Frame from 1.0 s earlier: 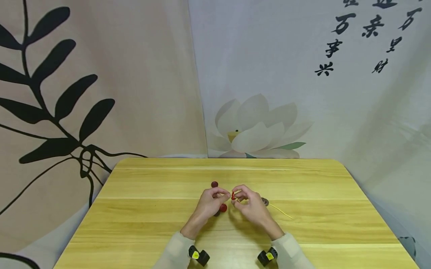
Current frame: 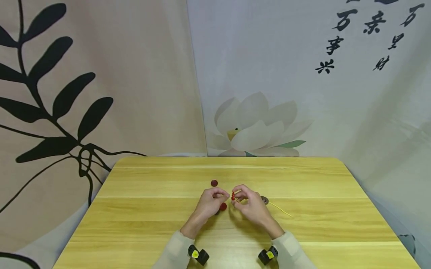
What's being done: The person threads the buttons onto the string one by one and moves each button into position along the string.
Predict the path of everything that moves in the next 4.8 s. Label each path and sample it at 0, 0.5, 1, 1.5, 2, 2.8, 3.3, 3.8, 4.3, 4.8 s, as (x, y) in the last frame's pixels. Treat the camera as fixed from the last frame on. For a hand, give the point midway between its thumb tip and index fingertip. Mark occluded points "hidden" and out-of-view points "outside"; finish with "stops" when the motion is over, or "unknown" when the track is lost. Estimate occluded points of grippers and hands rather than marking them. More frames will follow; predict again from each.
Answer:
bright red button: (233, 196) (235, 196) (237, 196) (238, 196) (240, 196) (242, 196) (245, 197) (247, 196) (248, 196) (250, 197)
yellow string: (271, 203) (271, 204) (271, 203) (271, 203) (273, 204) (251, 198) (253, 199) (254, 199) (254, 199) (245, 197)
right hand: (228, 198) (230, 198) (232, 198) (233, 198) (235, 198) (237, 199) (240, 199) (242, 198) (243, 198) (246, 198)

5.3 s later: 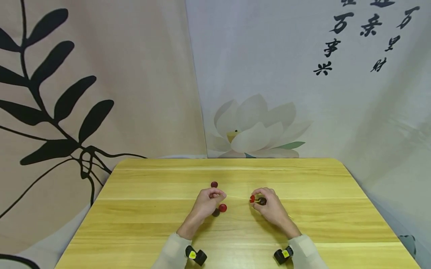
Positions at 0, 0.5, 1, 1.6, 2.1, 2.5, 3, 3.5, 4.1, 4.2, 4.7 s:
yellow string: (245, 198) (245, 199) (245, 198) (245, 199) (246, 199) (246, 199) (246, 200) (246, 199) (247, 199) (247, 199) (272, 206)
right hand: (248, 200) (251, 200) (252, 200) (253, 201) (253, 201) (253, 201) (248, 199) (243, 198) (235, 197) (233, 196) (229, 200)

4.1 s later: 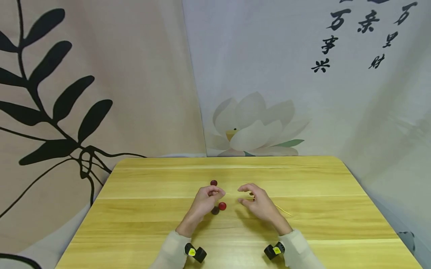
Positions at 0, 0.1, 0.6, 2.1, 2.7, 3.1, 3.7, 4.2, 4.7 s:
yellow string: (246, 197) (246, 197) (271, 203) stops
left hand: (220, 193) (220, 193) (219, 192) (221, 195) (221, 195) (217, 193) (211, 186) (208, 182) (209, 182)

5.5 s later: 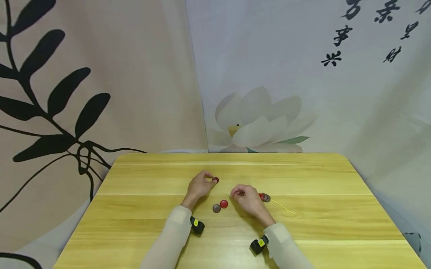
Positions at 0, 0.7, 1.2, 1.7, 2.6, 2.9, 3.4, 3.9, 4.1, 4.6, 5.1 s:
dark maroon button: (215, 180) (216, 180) (216, 182) (216, 182) (217, 183) (219, 183) (220, 184) (221, 185) (221, 185) (226, 188) (228, 189)
left hand: (211, 179) (211, 181) (210, 182) (210, 182) (211, 182) (213, 183) (214, 184) (214, 184) (215, 185) (220, 188) (221, 189)

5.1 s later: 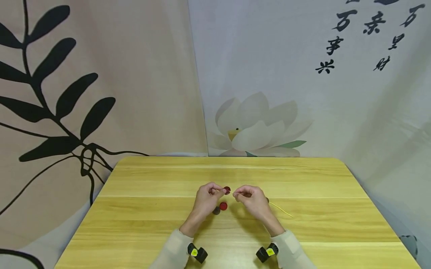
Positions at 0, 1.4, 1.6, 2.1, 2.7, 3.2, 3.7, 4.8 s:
dark maroon button: (227, 191) (229, 191) (230, 191) (230, 192) (232, 192) (232, 193) (232, 193) (236, 196)

